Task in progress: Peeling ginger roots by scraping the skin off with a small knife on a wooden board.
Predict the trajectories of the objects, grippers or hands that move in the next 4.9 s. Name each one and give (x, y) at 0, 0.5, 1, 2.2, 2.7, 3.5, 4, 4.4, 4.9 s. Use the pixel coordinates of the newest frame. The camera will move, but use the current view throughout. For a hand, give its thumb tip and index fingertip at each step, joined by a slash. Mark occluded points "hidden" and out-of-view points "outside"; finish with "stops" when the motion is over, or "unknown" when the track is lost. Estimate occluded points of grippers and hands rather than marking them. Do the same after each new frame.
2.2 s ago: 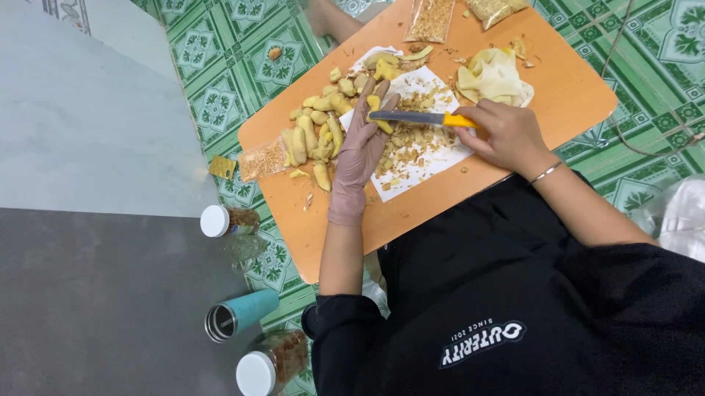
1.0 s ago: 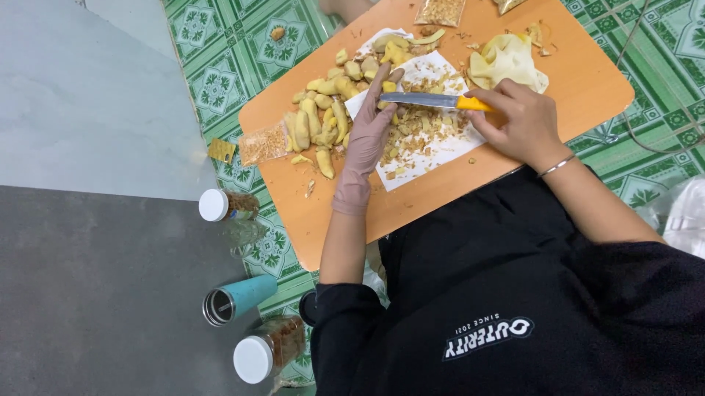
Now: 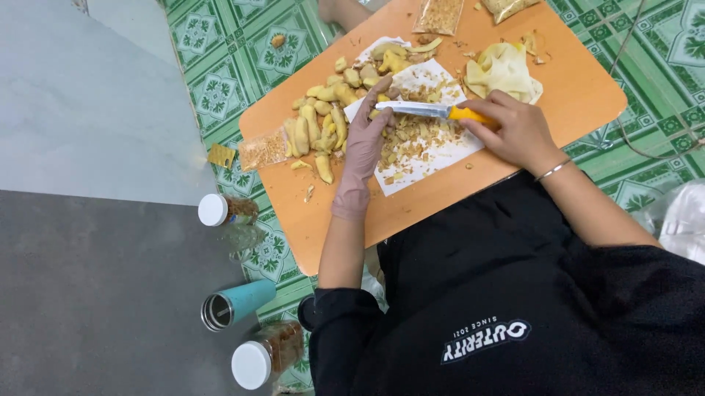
yellow-handled knife: (438, 111) (438, 109) (439, 112) (439, 111) (441, 113) (441, 110) (441, 110) (441, 112) (457, 89)
left hand: (389, 109)/(384, 80) (388, 107)/(384, 83) (394, 111)/(384, 80) (396, 111)/(392, 87) (400, 116)/(390, 81) (397, 111)/(391, 84) (399, 111)/(390, 84) (401, 116)/(395, 84) (396, 124)/(382, 78)
right hand: (466, 121)/(464, 108) (463, 121)/(462, 106) (464, 121)/(463, 108) (464, 121)/(464, 109) (466, 121)/(467, 110) (465, 119)/(465, 106) (467, 118)/(465, 105) (468, 120)/(467, 106) (477, 106)/(479, 93)

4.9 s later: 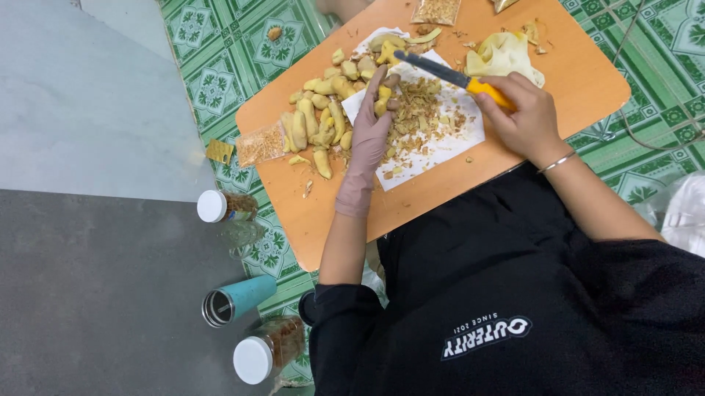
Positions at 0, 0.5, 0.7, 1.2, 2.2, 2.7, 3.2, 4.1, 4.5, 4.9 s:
yellow-handled knife: (458, 79) (444, 107) (444, 102) (446, 105) (479, 70) (453, 90) (436, 118) (442, 99) (437, 112) (454, 79)
left hand: (396, 116)/(381, 68) (397, 115)/(376, 65) (399, 112)/(368, 63) (399, 113)/(373, 64) (393, 102)/(375, 67) (363, 91)/(379, 69) (367, 95)/(380, 69) (362, 95)/(377, 72) (364, 96)/(377, 71) (367, 99)/(375, 70)
right hand: (479, 97)/(482, 83) (473, 112)/(472, 108) (471, 109)/(473, 102) (473, 108)/(480, 103) (483, 91)/(509, 107) (471, 106)/(485, 93) (464, 123)/(471, 111) (466, 112)/(475, 95) (464, 119)/(469, 106) (476, 102)/(485, 89)

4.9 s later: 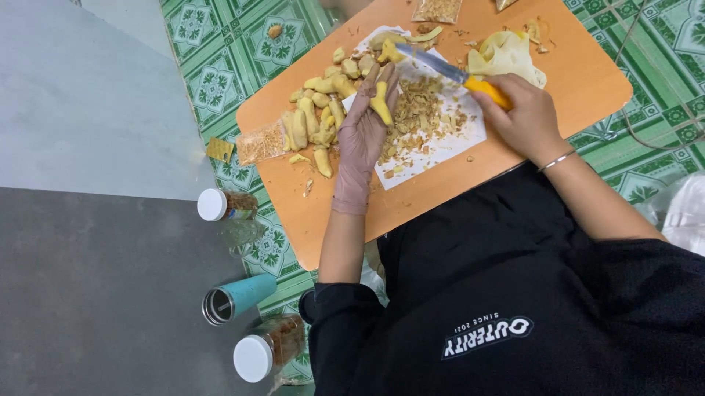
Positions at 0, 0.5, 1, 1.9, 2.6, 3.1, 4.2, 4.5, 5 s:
yellow-handled knife: (456, 75) (438, 109) (438, 107) (445, 99) (448, 91) (445, 106) (447, 97) (450, 91) (447, 97)
forked peeled ginger piece: (380, 103) (384, 107) (386, 109) (388, 110) (387, 100) (386, 94) stops
left hand: (367, 96)/(376, 66) (375, 100)/(386, 72) (375, 97)/(389, 75) (378, 103)/(387, 74) (390, 118)/(381, 64) (396, 118)/(383, 66) (396, 113)/(380, 64) (395, 110)/(374, 60) (397, 115)/(384, 63)
right hand: (478, 98)/(487, 84) (465, 116)/(472, 103) (463, 116)/(471, 99) (470, 108)/(479, 96) (471, 104)/(480, 91) (471, 111)/(477, 107) (470, 105)/(480, 95) stops

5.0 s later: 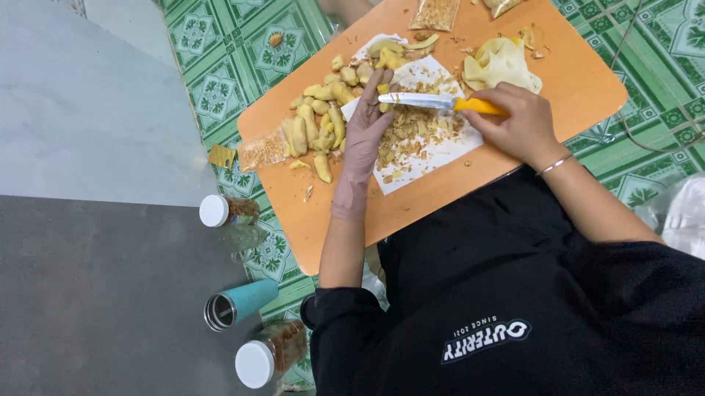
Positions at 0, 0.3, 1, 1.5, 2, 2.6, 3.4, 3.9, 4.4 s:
yellow-handled knife: (444, 102) (453, 75) (455, 70) (443, 101) (447, 89) (445, 89) (469, 72) (458, 77) (442, 85)
forked peeled ginger piece: (383, 96) (383, 102) (383, 102) (382, 103) (389, 98) (367, 99) stops
left hand: (395, 120)/(381, 71) (391, 114)/(375, 70) (390, 116)/(376, 71) (390, 116)/(376, 70) (396, 120)/(385, 75) (370, 106)/(360, 72) stops
right hand: (466, 110)/(476, 99) (476, 97)/(478, 86) (478, 93)/(482, 80) (465, 108)/(476, 98) (468, 104)/(480, 91) (475, 99)/(476, 92) (495, 81)/(498, 81) (479, 100)/(471, 77) (474, 113)/(453, 91)

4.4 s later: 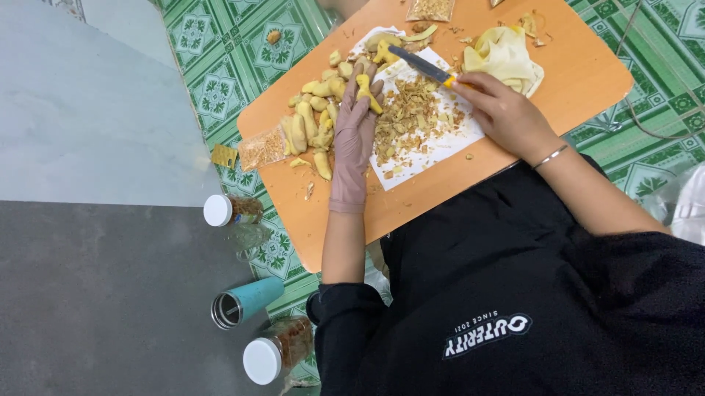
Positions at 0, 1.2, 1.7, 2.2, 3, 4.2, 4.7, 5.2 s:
yellow-handled knife: (441, 76) (419, 74) (408, 86) (447, 81) (431, 101) (436, 90) (497, 59) (507, 48)
forked peeled ginger piece: (366, 93) (353, 107) (344, 107) (348, 109) (374, 95) (382, 96) (393, 97) (393, 100)
left hand: (368, 99)/(359, 65) (347, 111)/(349, 73) (334, 115)/(341, 76) (341, 116)/(344, 75) (378, 109)/(368, 65) (389, 116)/(378, 69) (399, 122)/(386, 72) (403, 124)/(394, 77)
right hand: (474, 105)/(452, 83) (450, 89)/(439, 75) (439, 98)/(427, 81) (481, 92)/(470, 79) (466, 109)/(453, 95) (466, 97)/(460, 76) (490, 71)/(510, 94) (487, 77)/(510, 79)

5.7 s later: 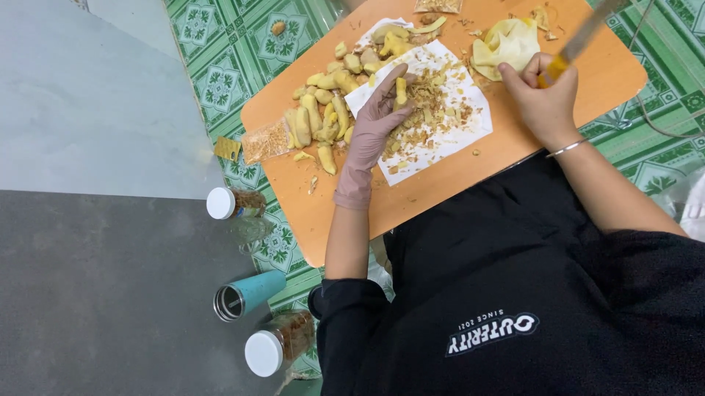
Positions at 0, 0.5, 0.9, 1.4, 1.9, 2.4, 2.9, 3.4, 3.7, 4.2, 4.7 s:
yellow-handled knife: (573, 48) (482, 63) (445, 91) (446, 94) (468, 68) (446, 93) (449, 90) (449, 93) (446, 103) (457, 79) (444, 90)
forked peeled ginger piece: (401, 91) (400, 90) (399, 91) (400, 96) (402, 92) (399, 91) (400, 95) (404, 97) (422, 108) (427, 104) (391, 88)
left hand: (412, 115)/(403, 68) (408, 115)/(402, 67) (410, 114)/(401, 67) (411, 117)/(403, 68) (411, 115)/(404, 68) (411, 114)/(402, 66) (410, 115)/(402, 70) (414, 119)/(407, 72) (429, 130)/(425, 82) (435, 124)/(427, 77) (405, 109)/(389, 60)
right hand: (506, 68)/(531, 88) (483, 82)/(509, 93) (465, 96)/(486, 85) (470, 103)/(494, 99) (486, 84)/(508, 86) (468, 95)/(492, 92) (465, 97)/(498, 92) (466, 101)/(497, 96) (463, 110)/(490, 99) (475, 90)/(496, 91) (464, 97)/(483, 87)

